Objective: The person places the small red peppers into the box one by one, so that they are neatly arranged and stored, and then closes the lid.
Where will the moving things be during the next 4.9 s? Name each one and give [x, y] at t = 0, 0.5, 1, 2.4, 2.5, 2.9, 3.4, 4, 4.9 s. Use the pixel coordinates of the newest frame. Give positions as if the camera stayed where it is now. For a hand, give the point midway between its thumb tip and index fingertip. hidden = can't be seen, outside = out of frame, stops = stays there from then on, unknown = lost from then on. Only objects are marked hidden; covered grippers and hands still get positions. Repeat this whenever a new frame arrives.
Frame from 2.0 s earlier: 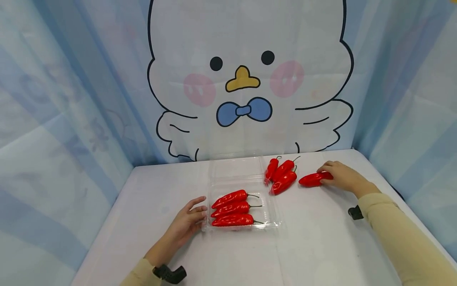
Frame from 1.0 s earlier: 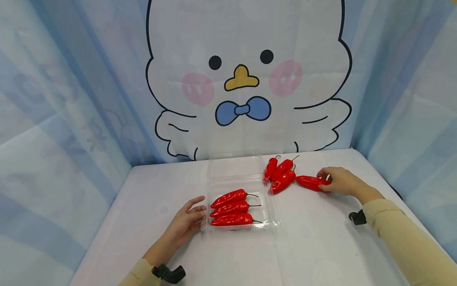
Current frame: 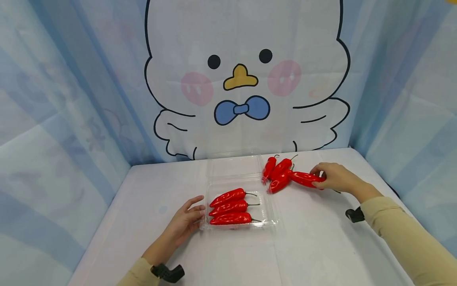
red pepper: [308, 180] [304, 179] [296, 180] [264, 192] [263, 193] [252, 201] [239, 213] [230, 218] [230, 217]
right hand: [311, 180] [308, 180] [300, 181] [271, 191] [270, 193] [260, 202] [246, 212] [234, 214] [240, 204]

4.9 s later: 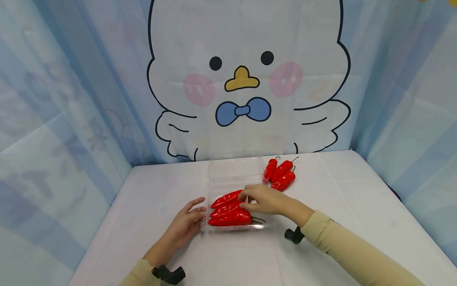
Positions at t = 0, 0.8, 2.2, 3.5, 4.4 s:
right hand: [241, 205] [267, 185] [286, 184] [292, 185] [294, 181]

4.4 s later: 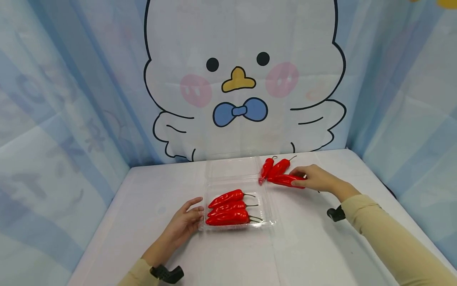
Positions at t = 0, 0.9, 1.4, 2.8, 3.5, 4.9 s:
red pepper: [286, 181] [275, 182] [266, 185] [250, 198] [240, 203] [227, 206]
right hand: [291, 180] [280, 181] [272, 184] [256, 195] [247, 199] [230, 199]

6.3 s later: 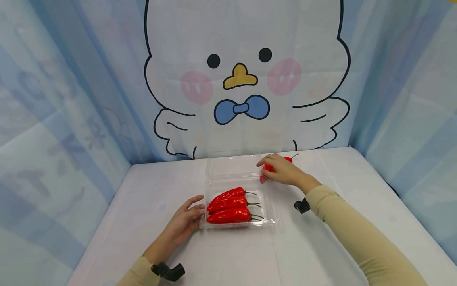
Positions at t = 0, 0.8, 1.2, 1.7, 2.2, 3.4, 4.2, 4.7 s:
red pepper: [286, 161] [278, 169] [281, 172] [284, 175] [285, 178] [285, 180] [286, 174] [283, 174]
right hand: [261, 169] [282, 163] [285, 167] [290, 171] [291, 176] [289, 179] [291, 174] [288, 173]

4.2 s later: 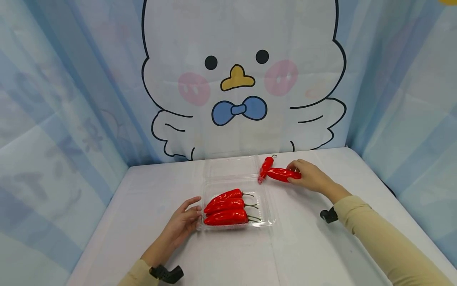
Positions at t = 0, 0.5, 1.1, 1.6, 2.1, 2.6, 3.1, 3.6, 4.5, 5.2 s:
red pepper: [283, 175] [280, 174] [269, 176] [262, 178] [257, 179] [254, 179] [248, 181] [242, 182] [232, 188] [228, 195]
right hand: [289, 175] [285, 174] [276, 175] [270, 177] [264, 178] [260, 179] [256, 180] [250, 182] [239, 186] [233, 191]

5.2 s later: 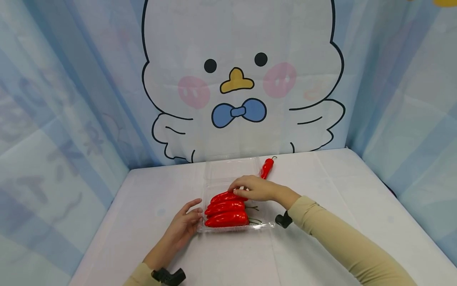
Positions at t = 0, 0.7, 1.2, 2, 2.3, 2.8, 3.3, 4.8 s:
red pepper: [266, 168] [266, 168] [266, 168] [266, 168] [266, 168] [264, 170] [266, 169] [277, 173]
right hand: [233, 193] [230, 192] [237, 183] [252, 168] [257, 164] [266, 164] [272, 166] [286, 174]

